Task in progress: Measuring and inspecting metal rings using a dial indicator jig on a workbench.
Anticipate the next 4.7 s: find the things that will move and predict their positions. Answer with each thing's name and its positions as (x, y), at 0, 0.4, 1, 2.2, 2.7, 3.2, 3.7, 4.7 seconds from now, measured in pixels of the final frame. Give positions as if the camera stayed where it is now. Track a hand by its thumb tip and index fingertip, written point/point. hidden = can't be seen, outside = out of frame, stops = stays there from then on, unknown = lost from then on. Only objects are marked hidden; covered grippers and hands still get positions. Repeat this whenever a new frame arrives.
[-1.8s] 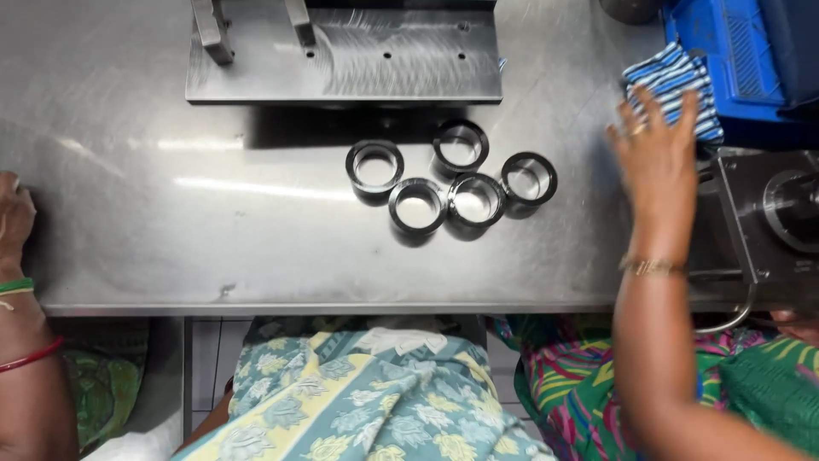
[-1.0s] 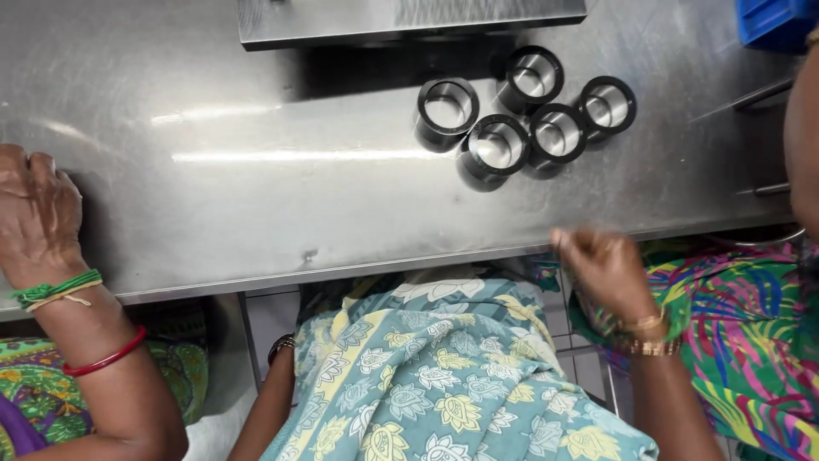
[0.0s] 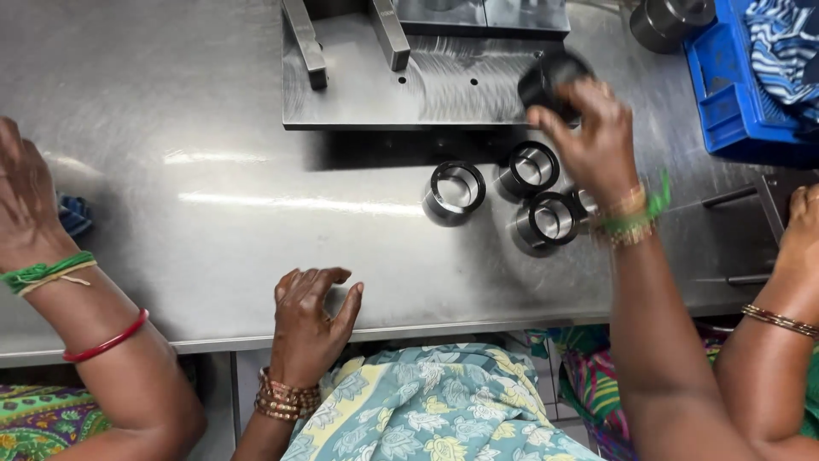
black metal ring: (553, 83) (530, 11) outside (332, 47) (355, 35) (249, 172) outside outside
black metal ring: (456, 190) (456, 190) (456, 190) (456, 190) (452, 172) (450, 174) outside (390, 63)
left hand: (359, 288)/(348, 279) (326, 288)/(310, 295) (313, 293)/(307, 302) (325, 242)/(313, 243) (49, 122)/(29, 98) (299, 175)/(272, 194) (311, 207)/(250, 190) (352, 257)/(341, 260)
right hand: (528, 117)/(550, 97) (502, 43)/(523, 22) (502, 10)/outside (337, 97)/(343, 70) (429, 202)/(447, 171) (450, 198)/(448, 183) (504, 21)/(525, 0) (388, 112)/(401, 91)

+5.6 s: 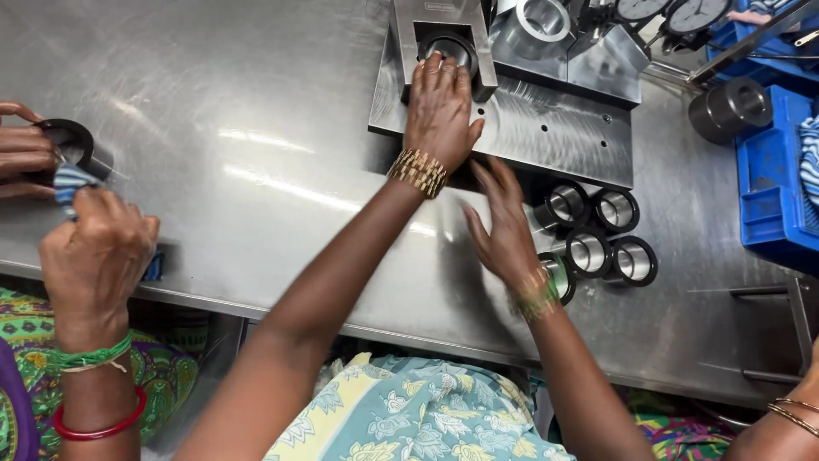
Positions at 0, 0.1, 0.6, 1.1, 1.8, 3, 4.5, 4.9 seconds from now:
black metal ring: (448, 56) (451, 55) (459, 134) (263, 185) (201, 186) (201, 186) hidden hidden
black metal ring: (554, 278) (554, 278) (557, 282) (606, 119) (626, 42) (433, 70) (253, 178) (194, 167)
black metal ring: (587, 251) (587, 251) (587, 251) (587, 251) (587, 251) (587, 251) (507, 208) (609, 47)
left hand: (481, 110)/(460, 67) (496, 99)/(465, 65) (489, 156)/(463, 149) (305, 197)/(281, 194) (369, 287)/(346, 270) (360, 264)/(348, 261) (299, 195)/(269, 198) (328, 251)/(279, 232)
right hand: (465, 210)/(482, 164) (500, 254)/(534, 219) (522, 293)/(544, 281) (577, 134)/(607, 121) (587, 62)/(606, 49) (413, 102)/(425, 80) (498, 240)/(502, 217) (575, 69)/(603, 52)

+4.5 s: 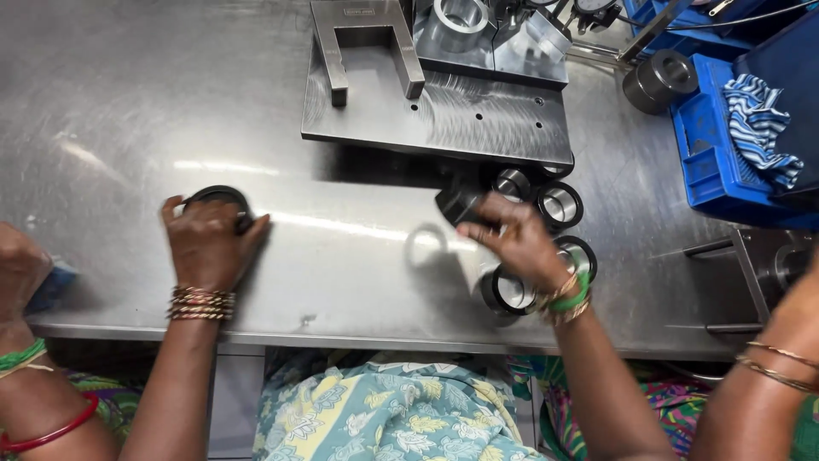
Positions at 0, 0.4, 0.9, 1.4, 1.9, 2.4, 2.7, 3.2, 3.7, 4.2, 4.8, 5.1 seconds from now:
black metal ring: (218, 209) (157, 206) (157, 206) (157, 206) (157, 206) (157, 206) hidden hidden hidden hidden hidden hidden
black metal ring: (461, 202) (534, 47) (537, 27) (494, 86) (387, 71) (382, 38) (398, 62) (356, 203) (202, 216) stops
black metal ring: (511, 187) (511, 187) (511, 187) (511, 187) (511, 187) (511, 187) (511, 187) (514, 192) (546, 66) (541, 38) (520, 68) (416, 97)
left hand: (267, 221)/(238, 227) (302, 270)/(251, 259) (287, 283)/(273, 295) (292, 271)/(280, 281) (292, 267)/(283, 277) (380, 94)/(366, 89) (433, 100)/(409, 71) (399, 211)/(373, 221) (255, 226)/(213, 207) (316, 285)/(269, 264) (312, 280)/(274, 259) (314, 279)/(278, 256)
right hand: (461, 235)/(464, 213) (510, 70)/(532, 52) (511, 46)/(529, 28) (473, 115)/(495, 99) (376, 112)/(387, 90) (372, 86)/(382, 50) (463, 199)/(473, 170) (493, 210)/(510, 197) (522, 98)/(541, 80) (517, 60)/(535, 40) (497, 99)/(516, 83) (402, 137)/(413, 115)

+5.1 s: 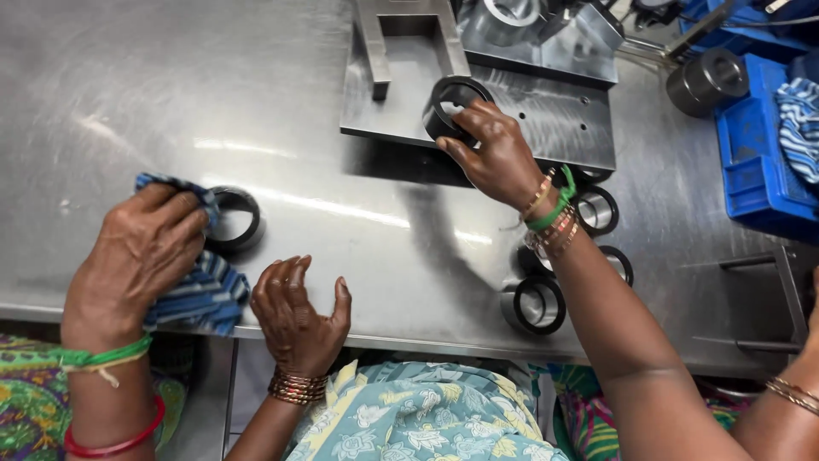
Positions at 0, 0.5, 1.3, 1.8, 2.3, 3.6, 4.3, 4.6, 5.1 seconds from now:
black metal ring: (458, 106) (415, 67) (431, 161) (212, 203) (188, 163) (188, 163) (188, 163) (188, 163) hidden
black metal ring: (536, 305) (536, 305) (544, 307) (568, 203) (593, 38) (416, 58) (432, 43) (435, 116) (247, 190)
black metal ring: (535, 256) (535, 256) (535, 256) (535, 256) (535, 256) (535, 256) (535, 256) (517, 235) (528, 209)
left hand: (338, 284)/(305, 261) (368, 268)/(337, 244) (464, 179)/(439, 172) (262, 199)/(232, 217) (344, 272)/(321, 259) (348, 276)/(336, 281) (455, 90)/(428, 44) (453, 141)/(429, 133) (282, 195)/(255, 203)
right hand: (438, 144)/(450, 121) (398, 102)/(409, 80) (501, 322)/(524, 308) (540, 216)/(557, 202) (556, 62)/(582, 45) (404, 110)/(415, 90) (444, 197)/(461, 161) (476, 258)/(497, 240) (500, 230)/(507, 205)

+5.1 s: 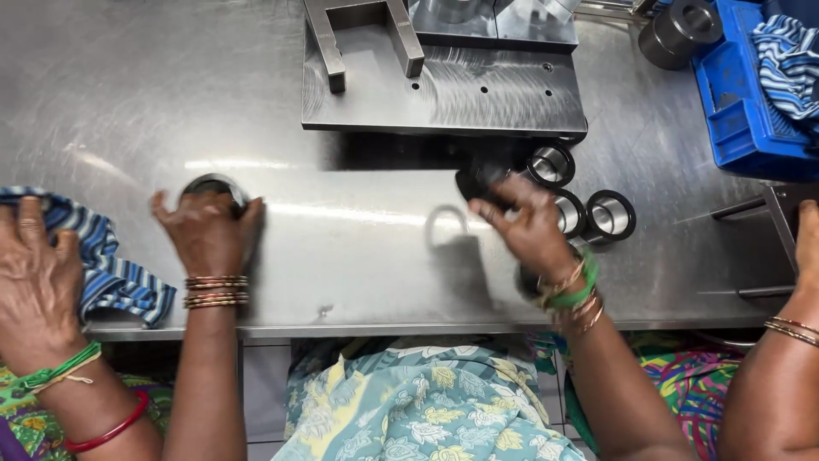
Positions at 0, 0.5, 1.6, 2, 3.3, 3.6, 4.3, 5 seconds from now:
black metal ring: (212, 199) (112, 191) (112, 191) (112, 191) (112, 191) (112, 191) hidden hidden
black metal ring: (484, 182) (526, 20) (411, 95) (363, 45) (228, 192) (175, 179) stops
black metal ring: (564, 213) (564, 213) (564, 213) hidden (475, 141) (509, 21) outside (362, 69)
left hand: (259, 203)/(233, 213) (302, 272)/(263, 261) (299, 271)/(290, 278) (304, 271)/(288, 272) (274, 205)/(250, 208) (303, 252)/(268, 231) (304, 265)/(286, 265) (301, 267)/(293, 271)
right hand: (471, 208)/(476, 183) (499, 48)/(522, 28) (409, 129)/(429, 114) (359, 86)/(371, 60) (468, 175)/(488, 155) (488, 52)/(511, 31) (491, 15)/outside (358, 118)/(368, 94)

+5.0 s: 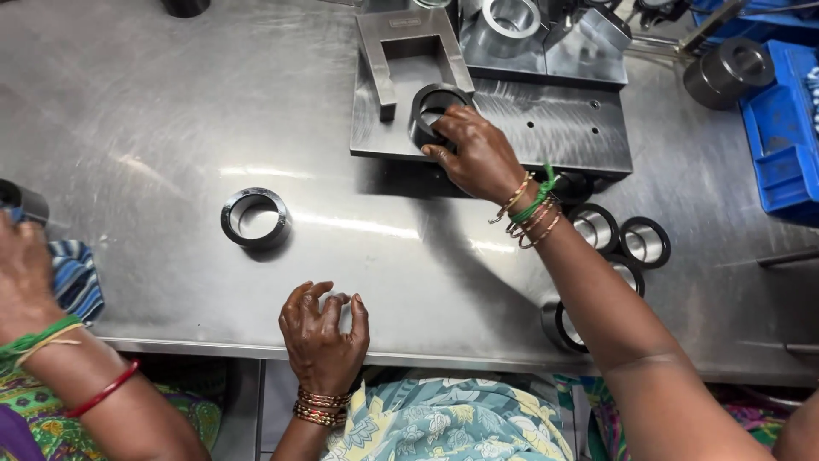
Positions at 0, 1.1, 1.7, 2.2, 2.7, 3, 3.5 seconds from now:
black metal ring: (440, 113) (430, 127) (318, 204) (285, 190) stops
black metal ring: (592, 228) (575, 234) (533, 257) (612, 77) (605, 17) (603, 20) (494, 102)
left hand: (358, 300)/(348, 302) (463, 148)/(438, 143) (359, 217)/(335, 222) (363, 256)/(326, 240) (354, 287)/(337, 291) (349, 283)/(335, 291) (348, 280)/(338, 289)
right hand: (423, 154)/(433, 131) (550, 224)/(565, 217) (499, 280)/(510, 261) (569, 103)/(595, 85) (566, 48)/(584, 32) (561, 49)/(577, 39) (475, 140)/(485, 120)

